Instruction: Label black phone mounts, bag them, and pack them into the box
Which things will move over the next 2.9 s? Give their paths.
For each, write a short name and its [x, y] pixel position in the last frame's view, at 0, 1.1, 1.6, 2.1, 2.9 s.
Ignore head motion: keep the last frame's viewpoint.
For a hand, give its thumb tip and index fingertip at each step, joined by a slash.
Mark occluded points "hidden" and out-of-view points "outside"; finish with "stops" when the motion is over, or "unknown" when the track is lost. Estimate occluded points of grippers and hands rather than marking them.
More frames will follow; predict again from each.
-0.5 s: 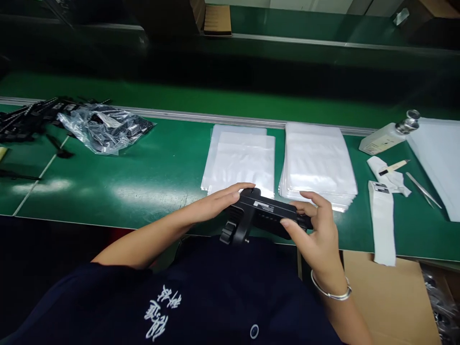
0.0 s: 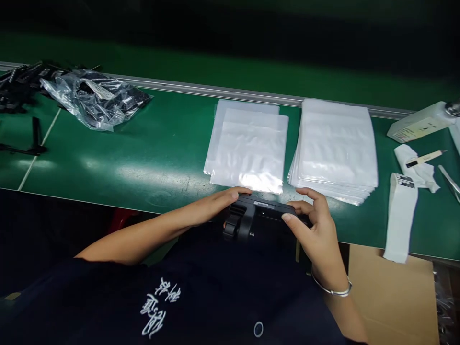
black phone mount: [262, 217] [352, 226] [363, 236] [320, 235] [255, 179]
clear plastic bag: [251, 150] [251, 150] [250, 162] [251, 165] [268, 195]
left hand: [241, 192]/[253, 193] [237, 188]/[242, 191] [236, 165]/[235, 166] [255, 190]/[253, 194] [326, 250]/[352, 251]
right hand: [283, 213]/[296, 192] [346, 203]/[335, 180] [327, 201]/[335, 182] [333, 212]/[322, 189] [268, 190]/[266, 176]

